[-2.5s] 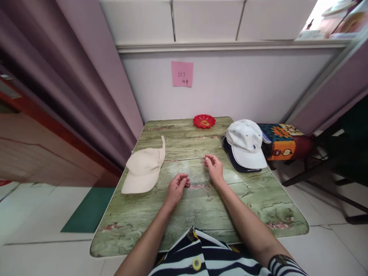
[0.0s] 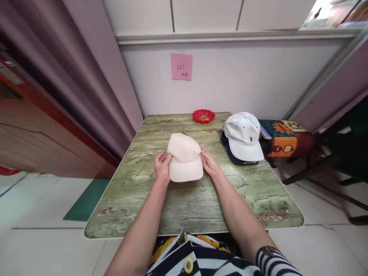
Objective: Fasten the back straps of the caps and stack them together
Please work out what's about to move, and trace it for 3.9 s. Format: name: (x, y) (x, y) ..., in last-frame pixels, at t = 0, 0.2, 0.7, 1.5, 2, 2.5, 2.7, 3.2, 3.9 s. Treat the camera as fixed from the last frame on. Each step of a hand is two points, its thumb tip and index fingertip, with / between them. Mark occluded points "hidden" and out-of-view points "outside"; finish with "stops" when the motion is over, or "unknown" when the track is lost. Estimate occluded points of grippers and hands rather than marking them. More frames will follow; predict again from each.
beige baseball cap: (185, 156) (187, 158) (184, 161) (188, 166) (187, 166) (188, 170) (186, 168) (187, 149) (184, 158)
left hand: (171, 155)/(165, 152) (175, 156)/(177, 154) (172, 159)/(179, 156) (175, 159)/(181, 156) (169, 155)/(176, 152) (175, 163)/(176, 158) (168, 157)/(171, 155) (174, 145)/(175, 143) (163, 161)/(167, 156)
right hand: (201, 152)/(201, 149) (201, 152)/(201, 149) (197, 155)/(192, 157) (202, 154)/(194, 155) (201, 153)/(198, 152) (205, 153)/(200, 153) (205, 156)/(201, 153) (198, 158)/(198, 152) (208, 154)/(205, 146)

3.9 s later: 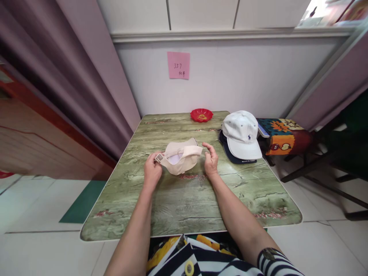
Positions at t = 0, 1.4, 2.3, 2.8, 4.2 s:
beige baseball cap: (182, 157) (184, 158) (190, 148) stops
left hand: (161, 161)/(165, 156) (176, 168)/(175, 169) (180, 154)/(180, 150) (182, 155)/(181, 148) (175, 152)/(176, 151)
right hand: (206, 153)/(203, 146) (188, 161)/(188, 165) unknown

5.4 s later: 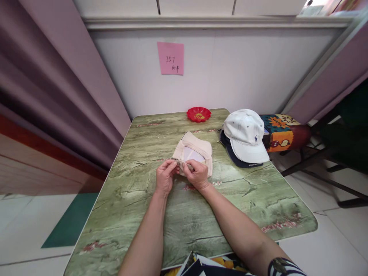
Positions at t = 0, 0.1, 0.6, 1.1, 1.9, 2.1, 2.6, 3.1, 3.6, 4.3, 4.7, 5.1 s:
right hand: (184, 165)/(183, 167) (184, 165)/(184, 167) (183, 166)/(184, 168) (183, 166)/(183, 168) (183, 165)/(183, 168) (183, 166)/(183, 168) (184, 166)/(183, 166) (185, 166)/(184, 167) (181, 169)/(182, 161) (181, 168)/(182, 160) (193, 174)/(194, 166) (207, 154)/(202, 153)

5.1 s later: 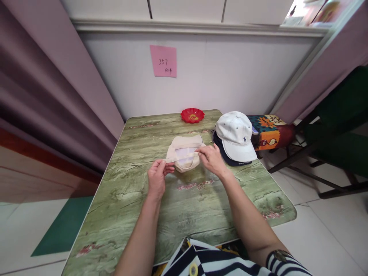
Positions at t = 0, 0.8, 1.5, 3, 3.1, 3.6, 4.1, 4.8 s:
beige baseball cap: (186, 153) (192, 150) stops
left hand: (166, 161)/(166, 163) (179, 162)/(177, 162) (184, 163)/(182, 163) (180, 164)/(187, 164) (179, 164)/(186, 164) (183, 163)/(184, 165) stops
right hand: (200, 155)/(195, 155) (191, 160)/(188, 161) (189, 161)/(188, 163) (189, 162)/(187, 163) (189, 163)/(187, 163) (194, 162)/(189, 159) (202, 156)/(197, 155) (195, 160)/(192, 161)

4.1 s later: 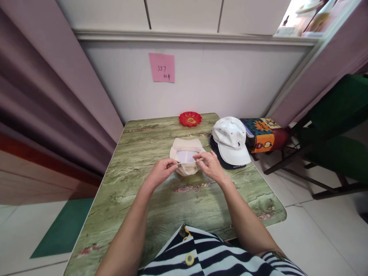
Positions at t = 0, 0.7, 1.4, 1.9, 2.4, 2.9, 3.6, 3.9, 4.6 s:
beige baseball cap: (187, 156) (188, 156) (187, 156) (183, 160) (185, 160) (183, 160) stops
left hand: (179, 167)/(179, 169) (181, 166)/(180, 168) (180, 167)/(179, 167) (178, 169)/(178, 167) (182, 167)/(181, 168) (177, 167)/(176, 168) (177, 169)/(177, 169) (177, 167)/(175, 169) (170, 167)/(169, 167)
right hand: (198, 161)/(194, 159) (192, 164)/(189, 165) (192, 167)/(190, 162) (188, 165)/(186, 163) (184, 168)/(183, 168) (191, 165)/(190, 167) (191, 166)/(191, 168) (192, 165)/(192, 168) (197, 168)/(195, 165)

